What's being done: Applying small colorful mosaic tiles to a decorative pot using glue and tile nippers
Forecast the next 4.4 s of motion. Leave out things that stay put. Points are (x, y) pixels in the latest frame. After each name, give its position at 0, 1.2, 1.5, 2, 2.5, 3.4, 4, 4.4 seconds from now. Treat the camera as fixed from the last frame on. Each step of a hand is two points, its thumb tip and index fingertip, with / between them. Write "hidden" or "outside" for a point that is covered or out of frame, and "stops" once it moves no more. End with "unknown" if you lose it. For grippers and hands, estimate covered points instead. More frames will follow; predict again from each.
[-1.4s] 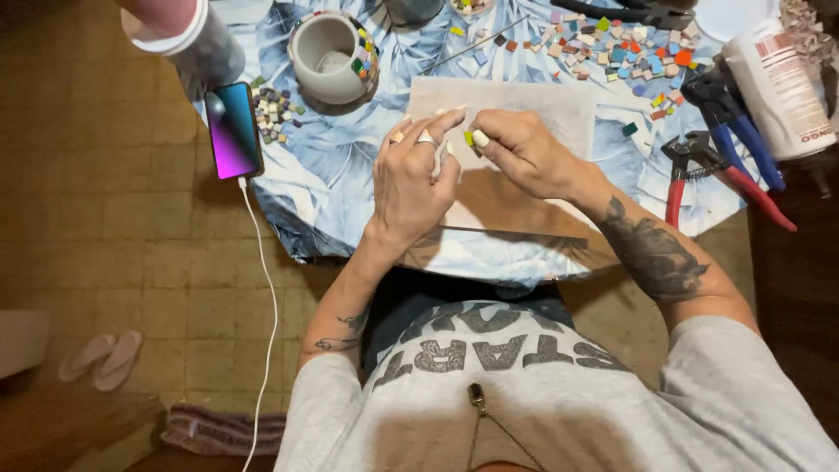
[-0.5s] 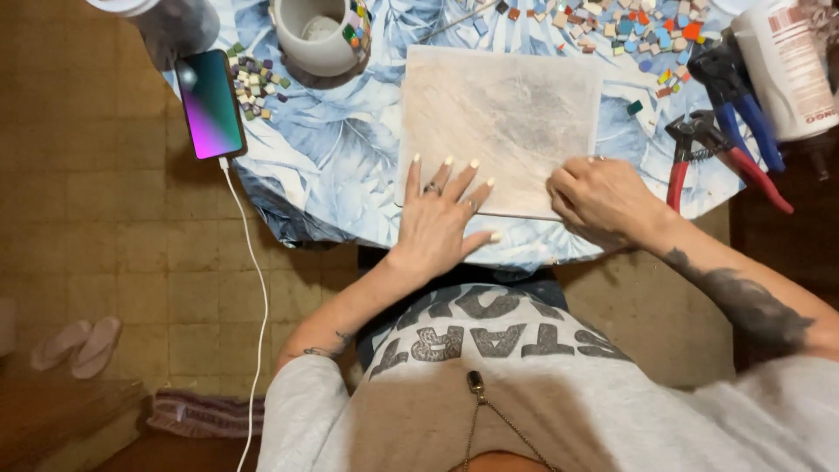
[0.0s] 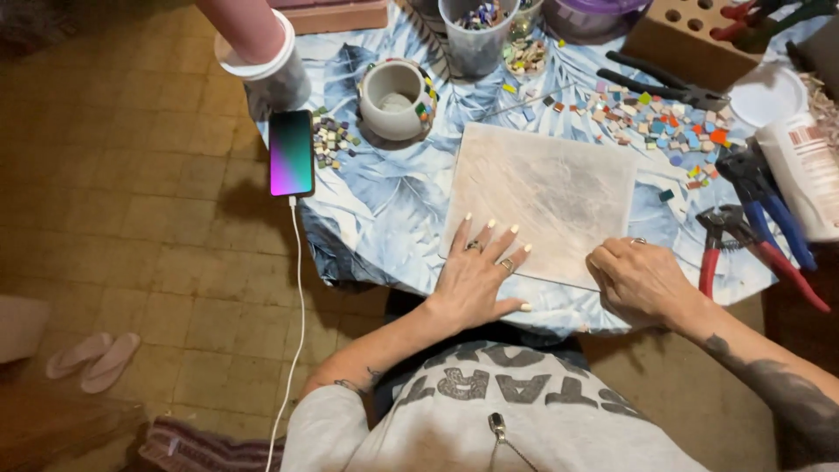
left hand: (525, 307)/(528, 251) (528, 312)/(523, 250) (538, 276)/(534, 222) (530, 210)/(555, 181) (534, 219)/(544, 199) (543, 309)/(547, 256) (543, 313)/(548, 257) (558, 287)/(558, 246)
right hand: (598, 267)/(607, 271) (553, 241)/(558, 233) (600, 208)/(615, 215) (554, 204)/(558, 217) (549, 204)/(553, 222) (535, 201)/(553, 215) (514, 187)/(531, 197) (624, 253)/(627, 253)

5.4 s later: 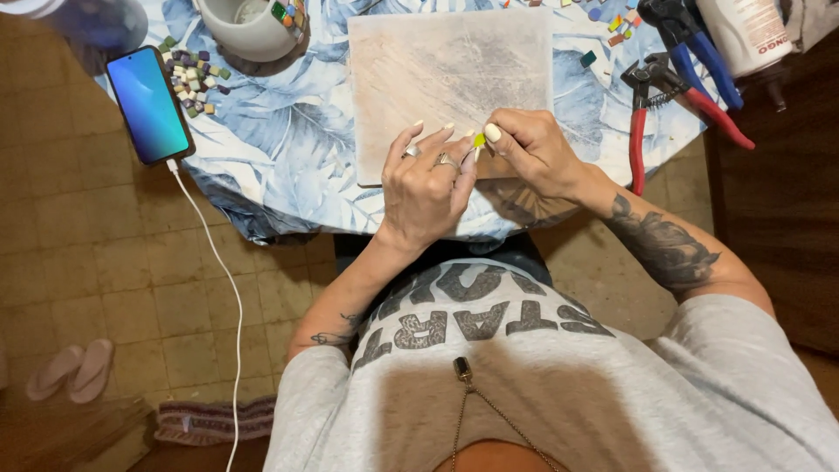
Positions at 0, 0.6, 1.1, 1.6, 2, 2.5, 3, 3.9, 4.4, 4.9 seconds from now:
small lime-green mosaic tile: (480, 139) hidden hidden hidden hidden hidden hidden (446, 103) (443, 109) hidden
left hand: (471, 155)/(471, 143) (476, 183)/(461, 143) (470, 212)/(462, 162) (468, 205)/(456, 158) (468, 207)/(455, 156) (467, 208)/(454, 158) (465, 209)/(453, 158) (435, 129)/(431, 77) (432, 121)/(440, 97) (447, 142)/(442, 121)
right hand: (489, 131)/(495, 150) (499, 147)/(510, 150) (385, 57)/(397, 63) (457, 120)/(470, 122) (480, 128)/(494, 132) (386, 81)/(400, 83) (393, 86)/(407, 84) (446, 97)/(460, 123) (444, 101)/(457, 124) (459, 125)/(465, 131)

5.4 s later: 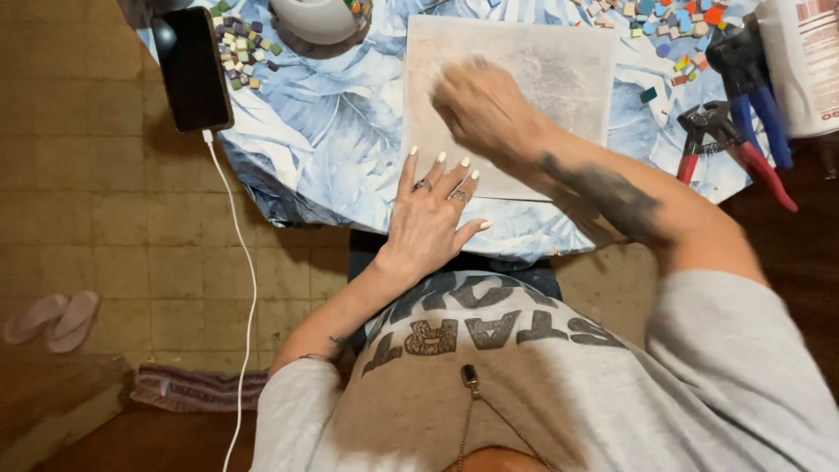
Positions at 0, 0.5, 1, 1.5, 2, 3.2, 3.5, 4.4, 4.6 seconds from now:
small lime-green mosaic tile: hidden hidden (499, 162) (500, 158) hidden hidden hidden (487, 110) (483, 113)
left hand: (485, 223)/(473, 178) (491, 215)/(475, 177) (491, 173)/(501, 148) (494, 173)/(499, 156) (489, 237)/(487, 178) (485, 243)/(481, 179) (486, 242)/(480, 181) (479, 144)/(481, 95) (472, 137)/(482, 98)
right hand: (437, 91)/(457, 108) (575, 172)/(576, 164) (504, 161)/(512, 174) (505, 154)/(517, 176) (496, 152)/(505, 149) (524, 194)/(527, 181) (496, 170)/(503, 155) (491, 115)/(496, 130) (489, 112)/(496, 131)

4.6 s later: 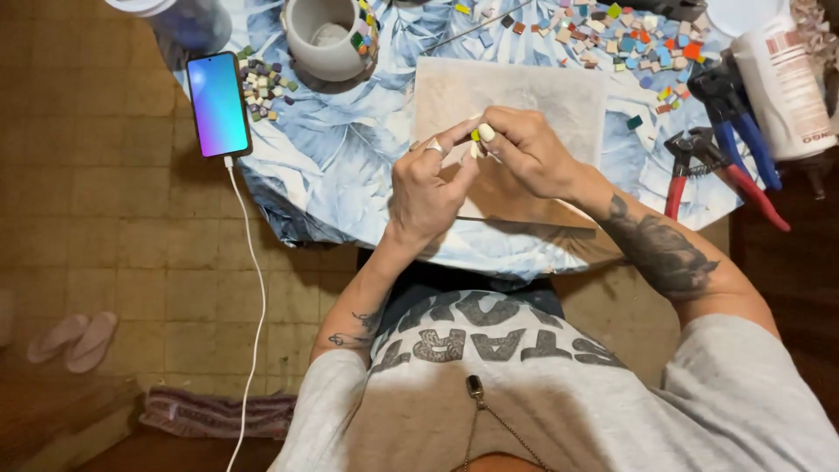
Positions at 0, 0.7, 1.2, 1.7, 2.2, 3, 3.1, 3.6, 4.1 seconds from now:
left hand: (466, 157)/(474, 122) (472, 168)/(467, 145) (485, 239)/(473, 187) (483, 242)/(470, 184) (483, 244)/(470, 184) (482, 245)/(471, 183) (480, 244)/(470, 182) (479, 246)/(470, 185) (476, 182)/(464, 152)
right hand: (482, 134)/(489, 152) (478, 137)/(487, 155) (530, 192)/(541, 190) (547, 206)/(546, 194) (439, 119)/(448, 121) (480, 181)/(485, 174) (542, 213)/(537, 196) (432, 133)/(437, 123) (530, 108)/(545, 118)

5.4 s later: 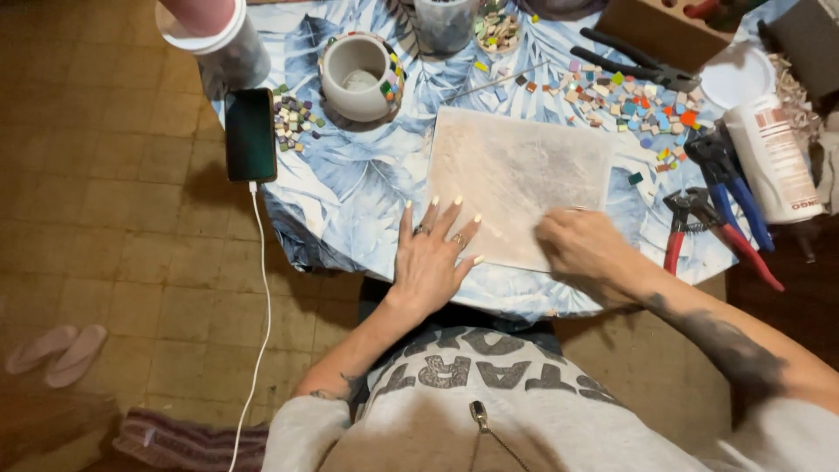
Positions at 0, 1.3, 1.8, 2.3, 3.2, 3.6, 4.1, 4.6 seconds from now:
left hand: (476, 259)/(478, 223) (479, 262)/(475, 220) (497, 199)/(505, 169) (494, 198)/(499, 174) (492, 205)/(494, 186) (489, 215)/(487, 187) (487, 255)/(486, 222) (481, 259)/(485, 222)
right hand: (543, 245)/(548, 241) (581, 226)/(581, 241) (511, 177)/(511, 196) (509, 177)/(513, 201) (502, 186)/(513, 214) (499, 186)/(500, 206) (527, 218)/(533, 221) (542, 234)/(549, 236)

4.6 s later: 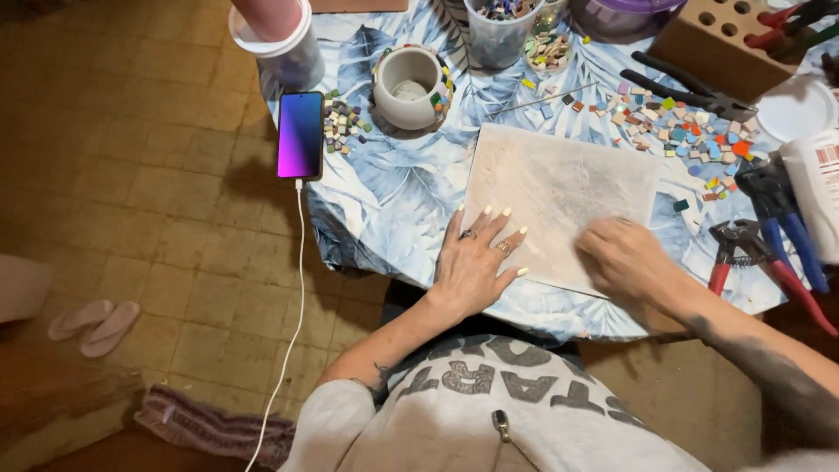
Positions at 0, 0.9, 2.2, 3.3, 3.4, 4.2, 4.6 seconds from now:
left hand: (517, 272)/(524, 236) (518, 273)/(522, 235) (532, 228)/(551, 195) (538, 228)/(550, 207) (539, 228)/(549, 207) (536, 294)/(538, 241) (534, 300)/(533, 239)
right hand: (580, 252)/(587, 255) (569, 237)/(575, 236) (553, 207)/(549, 224) (552, 212)/(552, 231) (551, 214)/(551, 232) (500, 171)/(509, 169) (578, 250)/(586, 244)

